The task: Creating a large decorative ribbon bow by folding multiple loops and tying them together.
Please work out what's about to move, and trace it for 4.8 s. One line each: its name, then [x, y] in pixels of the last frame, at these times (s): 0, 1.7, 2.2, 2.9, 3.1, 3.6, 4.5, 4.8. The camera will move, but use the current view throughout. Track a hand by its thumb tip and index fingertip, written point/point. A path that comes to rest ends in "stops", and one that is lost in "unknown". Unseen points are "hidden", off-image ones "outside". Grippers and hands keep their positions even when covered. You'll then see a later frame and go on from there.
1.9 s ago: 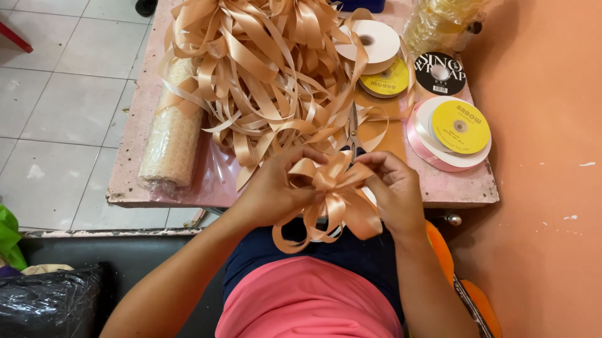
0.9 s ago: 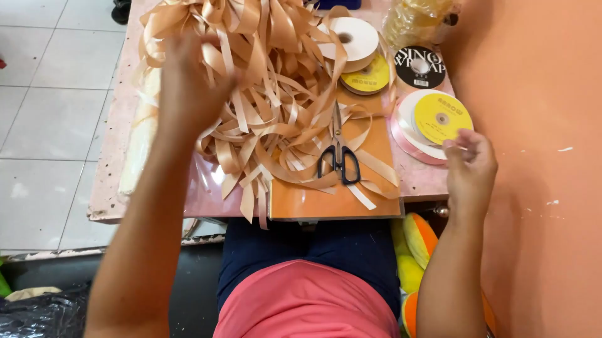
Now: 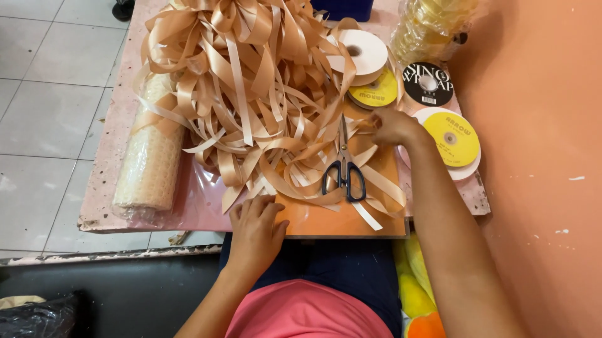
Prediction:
peach satin ribbon length for a bow: [369, 127] [385, 57] [223, 146] [395, 284] [387, 303] [348, 238] [284, 226] [295, 227]
left hand: [286, 221]/[282, 209] [346, 79]/[365, 95] [172, 131]/[167, 146] [295, 241]/[275, 197] outside/[387, 323] [348, 274]/[354, 280] [131, 197]/[135, 201] [144, 218]/[148, 225]

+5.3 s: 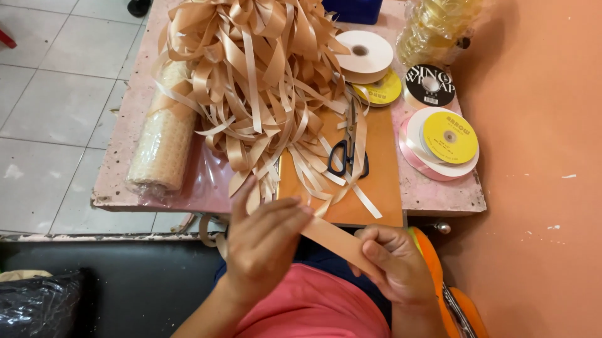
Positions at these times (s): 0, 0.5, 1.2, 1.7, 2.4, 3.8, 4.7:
left hand: [303, 214]/[312, 215] [319, 228]/[326, 227] [326, 233]/[330, 245] [316, 234]/[326, 227] [321, 236]/[322, 232] [318, 227]/[320, 226] [325, 240]/[325, 232]
right hand: [365, 243]/[359, 257] [338, 257]/[335, 253] [337, 229]/[343, 230] [325, 241]/[327, 227] [334, 231]/[335, 227] [332, 235]/[332, 229] [329, 238]/[343, 217]

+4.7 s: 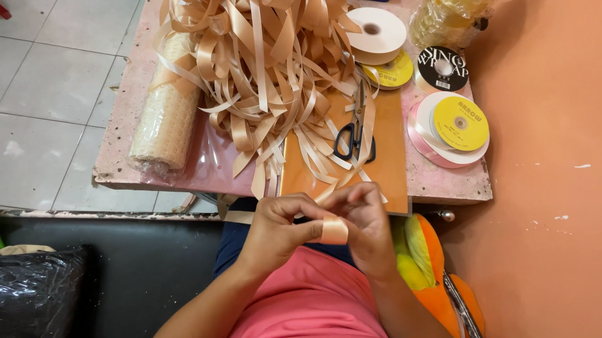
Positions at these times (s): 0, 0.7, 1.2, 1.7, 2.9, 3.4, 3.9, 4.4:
peach satin ribbon length for a bow: [333, 230] [331, 237] [339, 230] [333, 223] [332, 258] [312, 207] [316, 163] [320, 167]
left hand: [330, 226]/[330, 218] [324, 225]/[317, 225] [337, 223]/[334, 215] [331, 214]/[328, 208] [331, 245]/[337, 249] [309, 201]/[308, 202] [301, 148]/[300, 147] [316, 161]/[317, 156]
right hand: [334, 223]/[349, 203] [348, 212]/[349, 208] [339, 205]/[335, 202] [335, 211]/[336, 206] [350, 231]/[340, 250] [320, 196]/[328, 195] [329, 156]/[341, 153] [318, 161]/[319, 158]

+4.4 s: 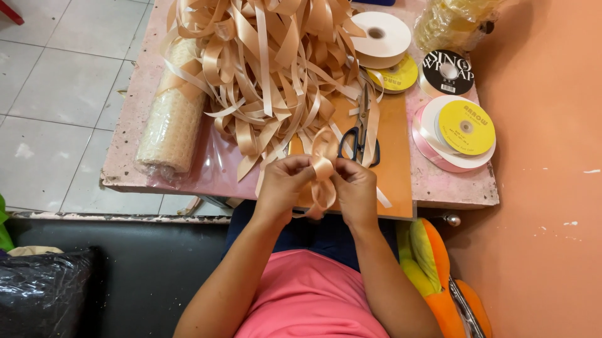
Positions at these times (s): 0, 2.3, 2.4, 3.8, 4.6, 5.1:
peach satin ribbon length for a bow: [323, 170] [226, 57] [279, 95] [351, 143] [342, 155] [343, 158]
left hand: [319, 164]/[320, 159] [230, 66]/[232, 59] [287, 91]/[283, 92] [353, 140]/[347, 142] [349, 153]/[348, 147] [345, 157]/[346, 151]
right hand: [321, 164]/[322, 162] [558, 51]/[576, 21] [464, 87]/[475, 51] [357, 125]/[365, 115] [350, 150]/[351, 143] [351, 158]/[353, 156]

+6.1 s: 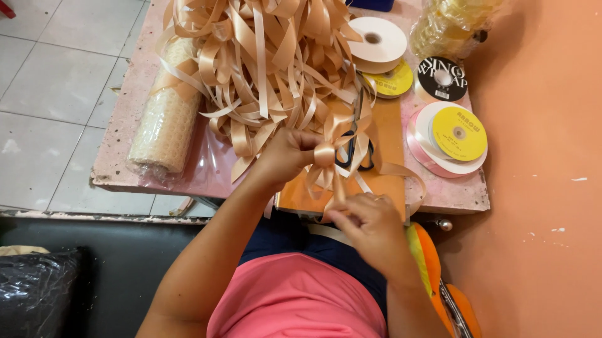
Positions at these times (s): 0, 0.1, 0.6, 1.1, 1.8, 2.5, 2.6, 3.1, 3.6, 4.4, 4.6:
peach satin ribbon length for a bow: [326, 158] [327, 158] [329, 176] [328, 182] [337, 180] [338, 155] [339, 156] [340, 159] [342, 164] [341, 171] [329, 158]
left hand: [332, 156]/[336, 151] [333, 157]/[337, 152] [335, 178]/[341, 173] [331, 185]/[333, 183] [344, 183]/[346, 180] [340, 152]/[342, 147] [340, 155]/[345, 150] [341, 156]/[345, 151] [336, 160]/[346, 157] [349, 174]/[352, 171] [333, 159]/[337, 157]
right hand: [326, 215]/[329, 210] [313, 221]/[321, 206] [344, 173]/[342, 164] [385, 182]/[398, 142] [426, 131]/[417, 124] [348, 150]/[345, 148] [354, 151]/[350, 147] [344, 156]/[348, 150] [343, 162]/[356, 147] [384, 147]/[374, 146] [359, 161]/[342, 197]

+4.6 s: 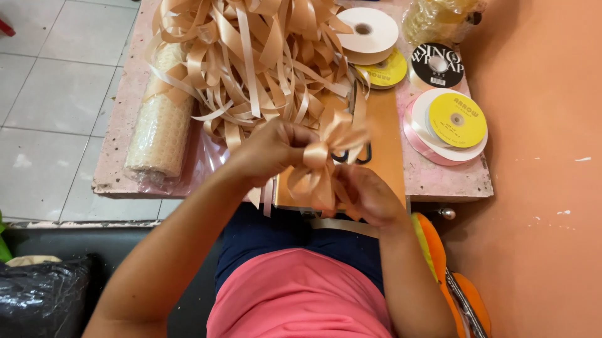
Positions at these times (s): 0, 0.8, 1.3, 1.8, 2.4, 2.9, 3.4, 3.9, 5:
peach satin ribbon length for a bow: [318, 157] [323, 177] [308, 121] [334, 142] [333, 152] [335, 154] [333, 153] [335, 158] [318, 176]
left hand: [323, 157]/[326, 155] [336, 183]/[339, 173] [313, 124]/[314, 122] [339, 147]/[341, 147] [339, 153]/[338, 153] [340, 152]/[340, 151] [341, 153]/[338, 151] [342, 160]/[339, 154] [313, 178]/[315, 184]
right hand: [348, 158]/[334, 194] [333, 192]/[335, 201] [297, 220]/[295, 219] [353, 127]/[350, 129] [352, 140]/[346, 146] [340, 152]/[340, 148] [340, 151]/[343, 144] [340, 154]/[357, 125] [331, 172]/[333, 184]

